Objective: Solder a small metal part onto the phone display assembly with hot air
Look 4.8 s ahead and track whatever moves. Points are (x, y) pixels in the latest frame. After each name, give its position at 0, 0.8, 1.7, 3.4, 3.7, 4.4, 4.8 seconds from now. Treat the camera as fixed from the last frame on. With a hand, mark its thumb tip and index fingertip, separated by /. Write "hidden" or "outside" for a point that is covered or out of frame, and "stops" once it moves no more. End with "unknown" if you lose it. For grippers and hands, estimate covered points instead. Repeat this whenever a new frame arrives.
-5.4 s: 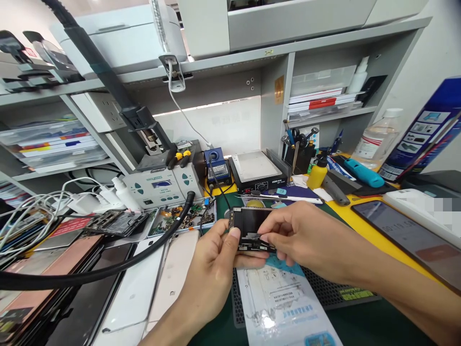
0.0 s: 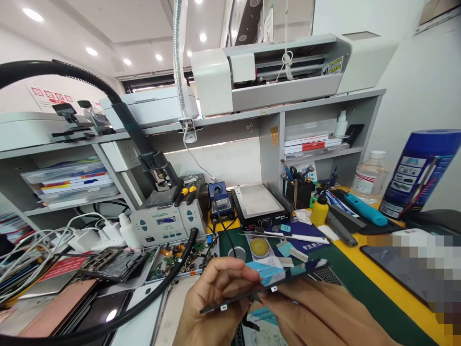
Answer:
phone display assembly: (264, 285) (256, 274) (240, 258) (253, 274) (254, 270) (253, 252) (244, 261)
left hand: (252, 295)/(242, 268) (251, 293)/(244, 266) (239, 280)/(235, 259) unknown
right hand: (293, 320)/(266, 303) (301, 282)/(279, 284) (314, 282)/(284, 288) (307, 267)/(300, 276) (309, 266)/(306, 264) (294, 257)/(309, 278) (285, 250)/(294, 274)

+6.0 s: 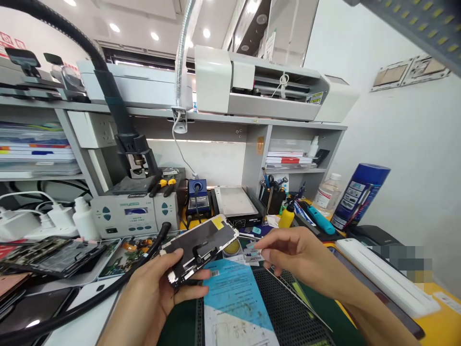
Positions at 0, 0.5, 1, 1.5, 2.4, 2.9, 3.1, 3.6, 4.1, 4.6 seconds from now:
phone display assembly: (200, 247) (228, 274) (237, 288) (264, 306) stops
thin metal razor blade: (252, 255) (264, 227) (256, 233) (259, 240) (257, 248) (255, 246) (254, 246) (254, 246) (252, 252) (251, 259)
tiny metal clip: (215, 273) (220, 268) (225, 263) (231, 257) hidden hidden hidden hidden (211, 264) (238, 260)
left hand: (187, 253)/(194, 250) (212, 269)/(205, 280) (214, 273)/(206, 291) (236, 261)/(225, 261) (273, 262)/(264, 273) (274, 272)/(258, 279) (274, 278)/(255, 281) (261, 291)/(239, 291) (217, 266)/(210, 269) (244, 260)/(231, 259)
right hand: (261, 253)/(254, 252) (271, 227)/(267, 224) (264, 235)/(260, 235) (269, 243)/(263, 243) (271, 250)/(263, 252) (270, 249)/(261, 252) (270, 250)/(260, 250) (269, 249)/(260, 252) (263, 252)/(258, 257) (260, 258)/(257, 260)

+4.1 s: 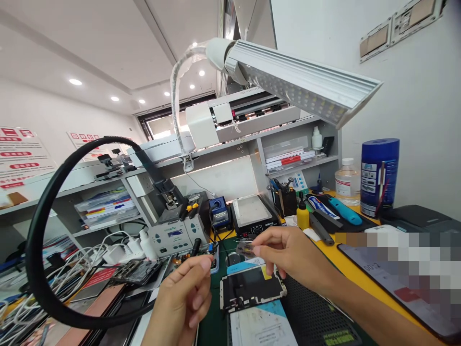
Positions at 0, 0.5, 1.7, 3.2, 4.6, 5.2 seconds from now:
thin metal razor blade: (246, 249) (244, 253) (244, 249) (245, 251) (258, 249) (243, 255)
tiny metal clip: (211, 258) (231, 254) (237, 264) (239, 268) hidden hidden
left hand: (211, 257)/(214, 262) (230, 252)/(231, 256) (235, 260)/(240, 260) (234, 262)/(242, 270) (249, 249)/(252, 251) (235, 247)/(234, 261)
right hand: (253, 247)/(252, 252) (249, 251)/(251, 255) (251, 248)/(251, 248) (253, 252)/(248, 247) (264, 259)/(259, 255) (253, 242)/(250, 252)

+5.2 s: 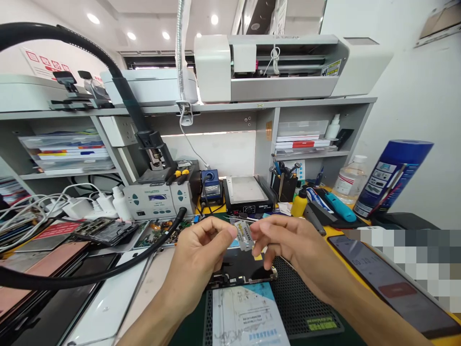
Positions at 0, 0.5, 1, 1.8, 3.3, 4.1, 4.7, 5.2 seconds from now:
thin metal razor blade: (244, 235) (240, 229) (241, 226) (242, 234) (245, 231) (245, 236) (248, 234) (244, 237)
left hand: (238, 225)/(232, 240) (236, 225)/(225, 246) (241, 230)/(241, 248) (247, 237)/(242, 255) (258, 250)/(252, 266) (254, 243)/(244, 260) (252, 240)/(245, 252) (249, 239)/(239, 257)
right hand: (260, 223)/(252, 233) (250, 245)/(245, 243) (250, 225)/(250, 238) (245, 237)/(245, 249) (250, 231)/(253, 252) (251, 238)/(248, 253) (253, 234)/(251, 248) (252, 238)/(249, 251)

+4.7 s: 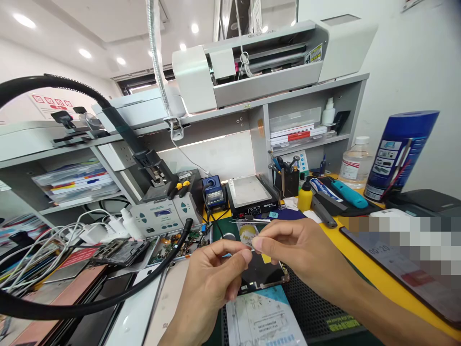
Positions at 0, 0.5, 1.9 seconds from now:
left hand: (254, 247)/(250, 258) (250, 246)/(243, 265) (245, 242)/(246, 263)
right hand: (254, 240)/(254, 255) (253, 244)/(252, 259) (258, 233)/(257, 245)

